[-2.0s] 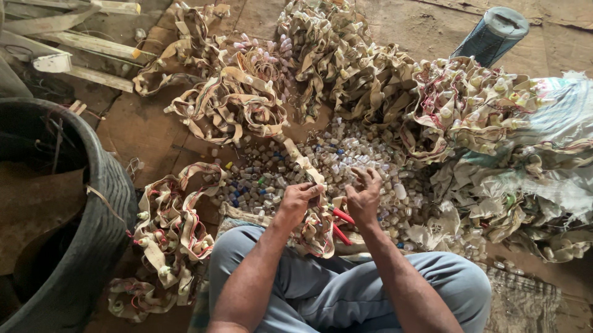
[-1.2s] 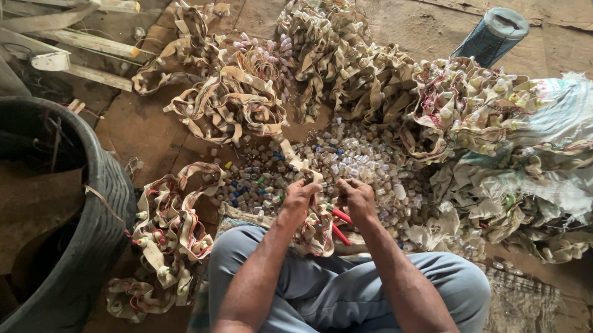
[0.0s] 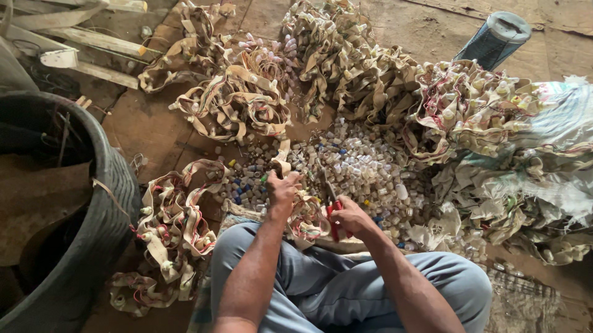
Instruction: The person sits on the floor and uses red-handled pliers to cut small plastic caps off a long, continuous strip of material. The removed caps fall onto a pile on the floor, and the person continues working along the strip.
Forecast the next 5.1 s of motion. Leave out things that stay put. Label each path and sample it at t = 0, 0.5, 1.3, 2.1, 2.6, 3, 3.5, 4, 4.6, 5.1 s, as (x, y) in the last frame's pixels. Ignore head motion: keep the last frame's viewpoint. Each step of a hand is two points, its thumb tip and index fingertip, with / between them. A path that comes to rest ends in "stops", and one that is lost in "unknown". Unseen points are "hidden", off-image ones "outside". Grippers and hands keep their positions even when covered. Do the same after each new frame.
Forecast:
red-handled pliers: (331, 200) (322, 204) (322, 202) (332, 202) (337, 221) stops
long beige strip with plastic caps: (284, 170) (282, 169) (285, 168) (302, 173) (311, 179) (317, 179) stops
left hand: (296, 172)/(290, 170) (294, 172)/(287, 170) (297, 173)/(291, 170) (301, 185)/(307, 186) (315, 209)/(323, 206) (323, 189)/(328, 193) (320, 187)/(320, 188) (320, 185)/(320, 184) stops
right hand: (330, 217)/(333, 213) (329, 224)/(328, 215) (327, 221)/(332, 216) (325, 211)/(330, 214) (332, 185)/(324, 185) (330, 189)/(326, 187) (328, 191)/(325, 188) (334, 190)/(331, 182) (335, 190)/(331, 188) (330, 188)/(328, 186)

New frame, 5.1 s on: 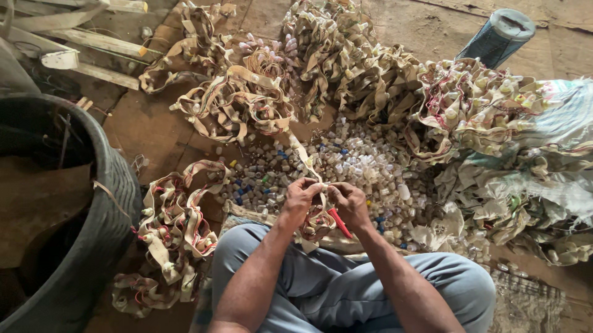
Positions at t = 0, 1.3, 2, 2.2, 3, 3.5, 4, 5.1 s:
red-handled pliers: (337, 220) (336, 205) (338, 192) (327, 201) (324, 203) (342, 201) (342, 219) (342, 219)
long beige strip with plastic caps: (317, 179) (296, 176) (283, 172) (283, 171) (288, 173) (296, 177) (315, 185) (304, 180)
left hand: (321, 184)/(319, 182) (310, 178)/(306, 181) (297, 174)/(299, 172) (297, 173)/(299, 172) (302, 177)/(303, 176) (304, 186)/(309, 184) (322, 222)/(322, 219) (320, 188)/(316, 184)
right hand: (331, 188)/(329, 186) (330, 212)/(344, 201) (339, 208)/(342, 218) (330, 217)/(333, 218) (328, 216)/(334, 210) (331, 207)/(338, 219) (329, 190)/(327, 184) (335, 187)/(330, 182)

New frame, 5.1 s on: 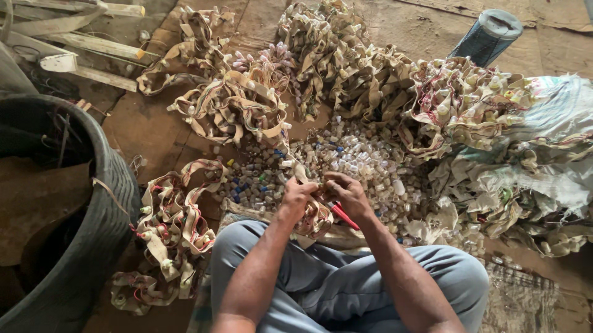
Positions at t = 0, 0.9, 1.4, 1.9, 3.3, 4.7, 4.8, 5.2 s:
red-handled pliers: (341, 214) (335, 185) (321, 199) (321, 199) (336, 223) stops
long beige strip with plastic caps: (301, 176) (280, 167) (277, 167) (281, 166) (317, 180) stops
left hand: (317, 183)/(313, 180) (292, 170)/(285, 172) (291, 170)/(284, 166) (294, 175)/(287, 172) (334, 217)/(330, 216) (318, 183)/(321, 181) stops
right hand: (332, 182)/(326, 178) (336, 203)/(336, 198) (323, 218)/(331, 210) (326, 218)/(330, 209) (333, 182)/(331, 183) (330, 185)/(328, 191) (336, 188)/(331, 182) (328, 188)/(324, 184)

